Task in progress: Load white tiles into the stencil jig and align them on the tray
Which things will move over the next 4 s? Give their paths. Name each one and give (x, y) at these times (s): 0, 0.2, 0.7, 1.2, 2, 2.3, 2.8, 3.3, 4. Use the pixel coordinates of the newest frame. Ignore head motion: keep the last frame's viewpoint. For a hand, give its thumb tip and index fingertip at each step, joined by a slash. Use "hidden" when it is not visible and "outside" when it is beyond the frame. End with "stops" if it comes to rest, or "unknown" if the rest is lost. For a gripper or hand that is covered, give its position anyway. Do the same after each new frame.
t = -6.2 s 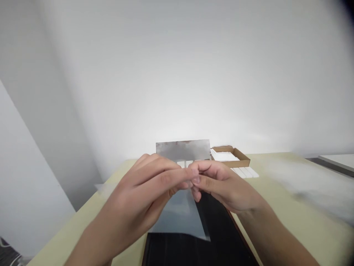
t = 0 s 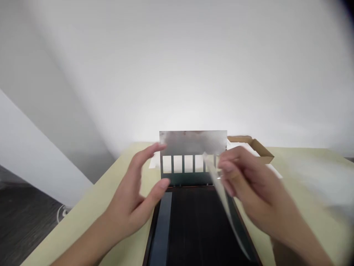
clear backing sheet with frosted strips: hidden (213, 234) (183, 255) outside outside outside outside hidden hidden
left hand: (162, 180)/(162, 153) (194, 179)/(201, 162) (184, 199)/(189, 207) (190, 212)/(197, 222) (191, 232)/(226, 243) (187, 242)/outside (186, 241)/outside (183, 245)/outside (175, 237)/outside

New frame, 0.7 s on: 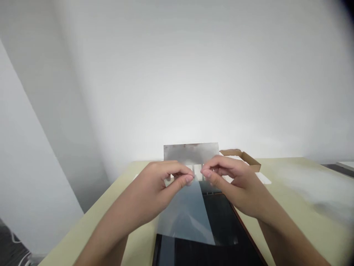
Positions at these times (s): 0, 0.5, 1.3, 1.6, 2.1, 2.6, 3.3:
clear backing sheet with frosted strips: (194, 211) (201, 213) (204, 221) (209, 227) (213, 233) (220, 236) (250, 230)
left hand: (191, 177)/(194, 185) (195, 182)/(200, 189) (197, 190)/(216, 185) (196, 191)/(215, 195) (195, 193)/(220, 188) (194, 190)/(215, 195) (188, 191)/(214, 206)
right hand: (206, 172)/(202, 173) (207, 184)/(211, 188) (210, 189)/(209, 192) (211, 192)/(211, 194) (216, 186)/(216, 194) (220, 181)/(212, 178) (251, 176)/(252, 190)

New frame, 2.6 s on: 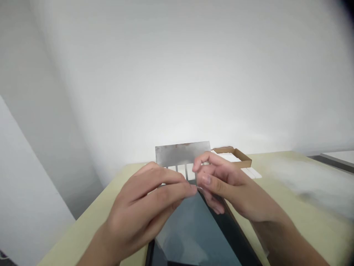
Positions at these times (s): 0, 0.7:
clear backing sheet with frosted strips: (199, 231) (228, 223)
left hand: (177, 190)/(195, 193) (173, 191)/(196, 203)
right hand: (201, 179)/(195, 176) (230, 172)/(232, 186)

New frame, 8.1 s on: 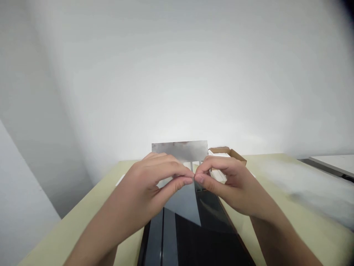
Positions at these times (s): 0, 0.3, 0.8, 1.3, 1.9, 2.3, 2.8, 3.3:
clear backing sheet with frosted strips: (195, 205) (198, 204) (198, 219) (204, 229) (217, 237) (233, 239) (259, 236) (257, 197)
frosted film strip: hidden hidden hidden hidden (207, 229) (215, 234) (232, 240) (221, 204)
left hand: (188, 178)/(195, 183) (189, 180)/(198, 185) (190, 183)/(200, 189) (193, 184)/(211, 188) (187, 182)/(210, 192) (179, 187)/(205, 200) (192, 194)/(213, 190) (162, 159)/(174, 167)
right hand: (197, 180)/(197, 186) (197, 188)/(198, 189) (199, 197)/(202, 195) (203, 193)/(204, 192) (210, 180)/(208, 190) (228, 179)/(226, 192) (250, 169)/(235, 172) (316, 190)/(255, 126)

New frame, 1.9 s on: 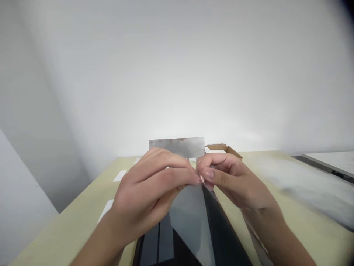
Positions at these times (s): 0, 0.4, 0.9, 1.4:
clear backing sheet with frosted strips: (207, 225) (222, 226) (245, 223) (246, 189)
frosted film strip: (198, 218) (205, 222) (219, 227) (212, 196)
left hand: (182, 176)/(202, 184) (174, 180)/(197, 192) (185, 187)/(204, 182) (157, 154)/(169, 161)
right hand: (203, 174)/(201, 183) (219, 172)/(217, 185) (241, 164)/(227, 167) (298, 182)/(248, 123)

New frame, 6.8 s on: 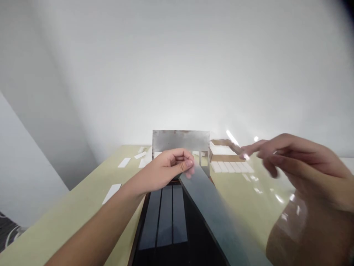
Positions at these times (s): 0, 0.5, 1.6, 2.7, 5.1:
clear backing sheet with frosted strips: (243, 199) (199, 215) (198, 223) (213, 237) (257, 146)
frosted film strip: hidden hidden hidden (204, 231) (187, 175)
left hand: (196, 162)/(193, 171) (182, 166)/(179, 176) (183, 177)/(195, 179) (176, 182)/(200, 190) (201, 161)/(198, 167)
right hand: (268, 158)/(256, 157) (194, 172)/(193, 175) (191, 180)/(196, 189) (202, 176)/(199, 188) (298, 144)/(305, 112)

